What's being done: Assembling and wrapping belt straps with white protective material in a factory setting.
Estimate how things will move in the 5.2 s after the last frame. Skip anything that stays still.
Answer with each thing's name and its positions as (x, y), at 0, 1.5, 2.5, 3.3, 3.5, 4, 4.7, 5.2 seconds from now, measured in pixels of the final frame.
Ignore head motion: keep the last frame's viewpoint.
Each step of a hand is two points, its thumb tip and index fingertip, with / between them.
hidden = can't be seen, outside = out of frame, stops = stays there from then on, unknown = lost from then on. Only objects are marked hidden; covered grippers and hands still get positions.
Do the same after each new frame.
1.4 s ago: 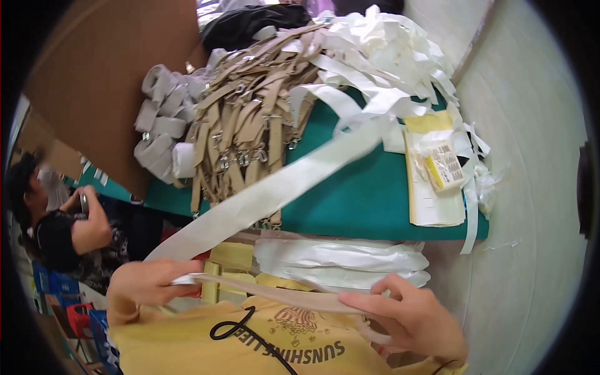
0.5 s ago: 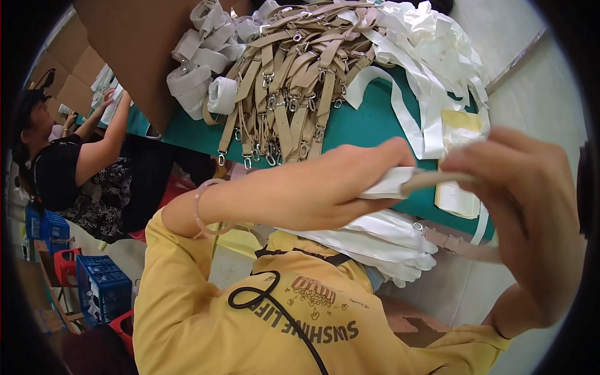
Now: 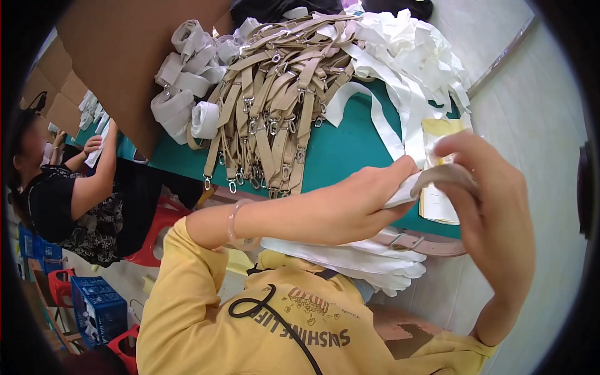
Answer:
beige strap with metal clasps: (450, 174) (394, 127) (450, 197) (416, 203) (433, 199) (432, 184) (419, 188) (409, 196)
white protective sleeve: (403, 192) (208, 196) (362, 227) (362, 193) (363, 195) (373, 202) (359, 190) (366, 201)
left hand: (402, 201)/(409, 185) (238, 135)/(233, 141) (337, 237)/(360, 203) (326, 189)/(347, 162) (331, 197)/(351, 165) (357, 214)/(374, 175) (349, 201)/(364, 162) (347, 209)/(376, 174)
right hand: (457, 184)/(447, 153) (509, 170)/(484, 114) (530, 202)/(508, 167) (415, 233)/(429, 183) (462, 225)/(468, 185) (452, 194)/(445, 168) (458, 199)/(450, 184) (457, 203)/(444, 193)

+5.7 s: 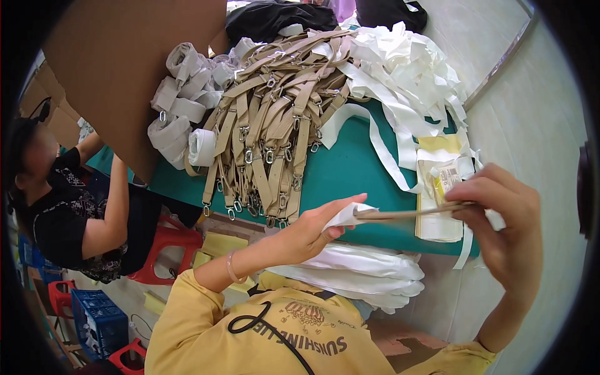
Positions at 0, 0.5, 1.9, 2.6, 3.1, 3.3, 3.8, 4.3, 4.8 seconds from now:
beige strap with metal clasps: (408, 214) (414, 219) (369, 206) hidden hidden hidden hidden hidden hidden
white protective sleeve: (347, 217) (342, 202) (322, 211) (368, 266) (351, 252) stops
beige strap with metal clasps: hidden hidden hidden hidden hidden hidden (312, 93) (340, 112) (350, 76)
white protective sleeve: (375, 134) (375, 134) (375, 134) (375, 134) (375, 134) (375, 134) (339, 133) (352, 128) (242, 92)
crumpled white tissue: hidden hidden hidden hidden hidden (344, 206) (337, 220) stops
left hand: (348, 227)/(362, 198) (335, 203)/(357, 196) (349, 217)/(331, 209) (424, 182)/(424, 179) (411, 195)/(419, 184) (340, 177)/(336, 156) (339, 140)/(334, 141) (327, 164)/(318, 164) outside
right hand: (463, 211)/(457, 198) (448, 262)/(434, 151) (363, 200)/(347, 181) (419, 277)/(426, 274) (351, 130)/(350, 127) (311, 111)/(317, 106) (316, 98)/(322, 90) (321, 96)/(309, 88) (347, 110)/(359, 106)

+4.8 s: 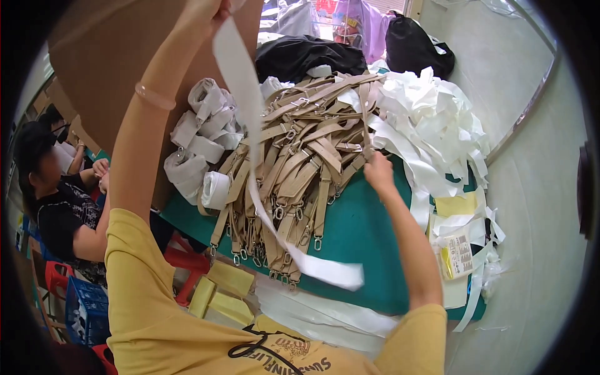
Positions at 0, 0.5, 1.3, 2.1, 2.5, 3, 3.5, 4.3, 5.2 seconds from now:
beige strap with metal clasps: (367, 127) (346, 261) (404, 310) (388, 329) (383, 324) (395, 322) (404, 304) (203, 359) (267, 316)
white protective sleeve: (253, 145) (266, 234) (312, 194) (345, 199) (346, 199) (352, 206) (340, 201) (203, 344) (231, 328)
left hand: outside (351, 149)/(345, 144) (389, 252)/(385, 245) (383, 261)/(383, 250) (384, 257)/(381, 251) (385, 259)/(385, 256) (362, 252)/(390, 243) outside (242, 306)/(268, 263)
right hand: (361, 164)/(374, 159) (380, 288)/(384, 280) (410, 276)/(411, 266) (392, 299)/(391, 292) (387, 294)/(382, 287) (395, 284)/(387, 283) (388, 259)/(380, 268) outside (287, 302)/(281, 291)

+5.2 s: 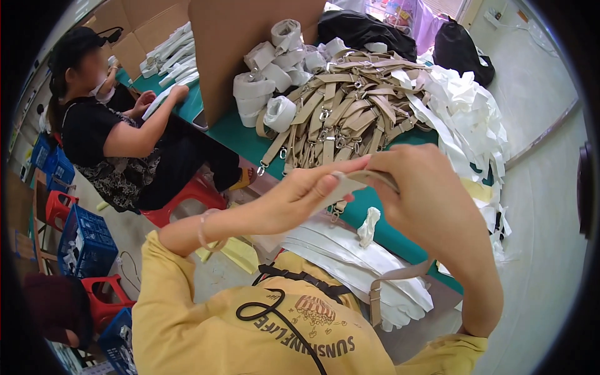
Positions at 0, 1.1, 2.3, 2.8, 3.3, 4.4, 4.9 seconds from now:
beige strap with metal clasps: (380, 178) (437, 254) (428, 244) (429, 256) (415, 260) (411, 269) (409, 264)
white protective sleeve: (336, 192) (393, 240) (404, 232) (399, 242) (372, 254) (383, 262) (375, 259)
left hand: (341, 180)/(364, 153) (384, 244)/(406, 225) (402, 246)/(423, 220) (395, 269)/(417, 225) (358, 258)/(381, 238) (379, 286)/(409, 244) (362, 269)/(391, 233)
right hand: (383, 182)/(378, 173) (466, 274)/(462, 249) (425, 255)/(436, 219) (461, 277)/(449, 252) (449, 272)/(431, 248) (429, 274)/(431, 270) (432, 264)/(432, 263)

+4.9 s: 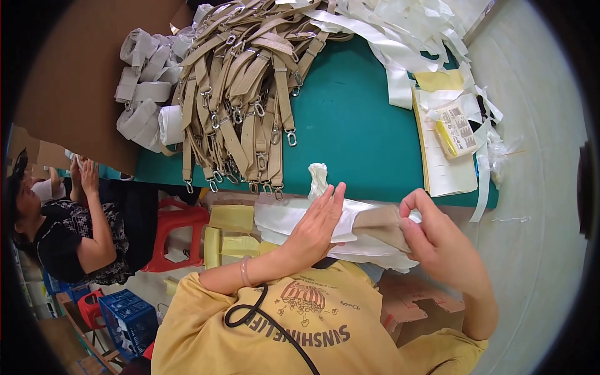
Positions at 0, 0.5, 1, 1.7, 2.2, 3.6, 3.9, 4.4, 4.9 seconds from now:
white protective sleeve: (342, 223) (380, 235) (403, 241) (371, 244) (370, 239) (332, 225) stops
crumpled white tissue: (318, 181) (318, 181) (318, 181) (377, 155) (397, 129) stops
beige strap with metal clasps: hidden hidden hidden hidden hidden (272, 42) (272, 48) (291, 121) (277, 104)
white protective sleeve: hidden hidden hidden (360, 37) (360, 37) (360, 37) (360, 37) (318, 14) outside
left hand: (335, 237)/(344, 191) (356, 237)/(388, 204) (388, 240)/(414, 215) (375, 140)/(363, 136) (397, 106)/(400, 102) (279, 4)/(280, 3) outside outside outside
right hand: (406, 223)/(406, 221) (410, 234)/(411, 222) (448, 205)/(433, 207) (447, 236)/(450, 228) (450, 217)/(455, 213) (268, 44)/(268, 54) (274, 49)/(274, 54) (397, 248)/(387, 245) (268, 121)/(276, 129)

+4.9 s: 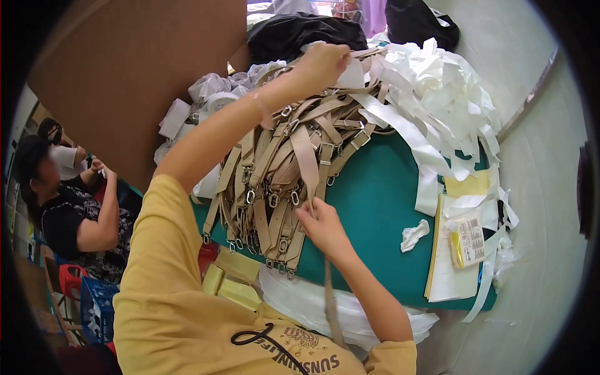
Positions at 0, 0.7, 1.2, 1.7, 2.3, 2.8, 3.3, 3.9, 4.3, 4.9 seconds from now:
beige strap with metal clasps: (310, 192) (384, 277) (416, 343) (391, 320) (398, 325) (403, 334) (402, 335) (384, 323) (383, 318) (381, 318)
white protective sleeve: (352, 75) (362, 155) (367, 221) (380, 193) (388, 209) (385, 211) (380, 209) stops
left hand: (346, 59)/(347, 53) (365, 217)/(363, 215) (379, 338)/(383, 331) (379, 269)/(374, 267) (388, 287)/(383, 280) (402, 272)/(404, 264) (376, 289)/(387, 277) (376, 292)/(374, 286) (365, 291)/(388, 279) (366, 291)/(393, 286)
right hand: (298, 207)/(304, 215) (377, 265)/(386, 273) (429, 330)/(420, 332) (408, 308)/(398, 302) (411, 319)/(402, 314) (418, 327)/(411, 321) (416, 329)/(408, 324) (392, 317)/(383, 313) (392, 310)/(384, 311) (390, 308)/(383, 312)

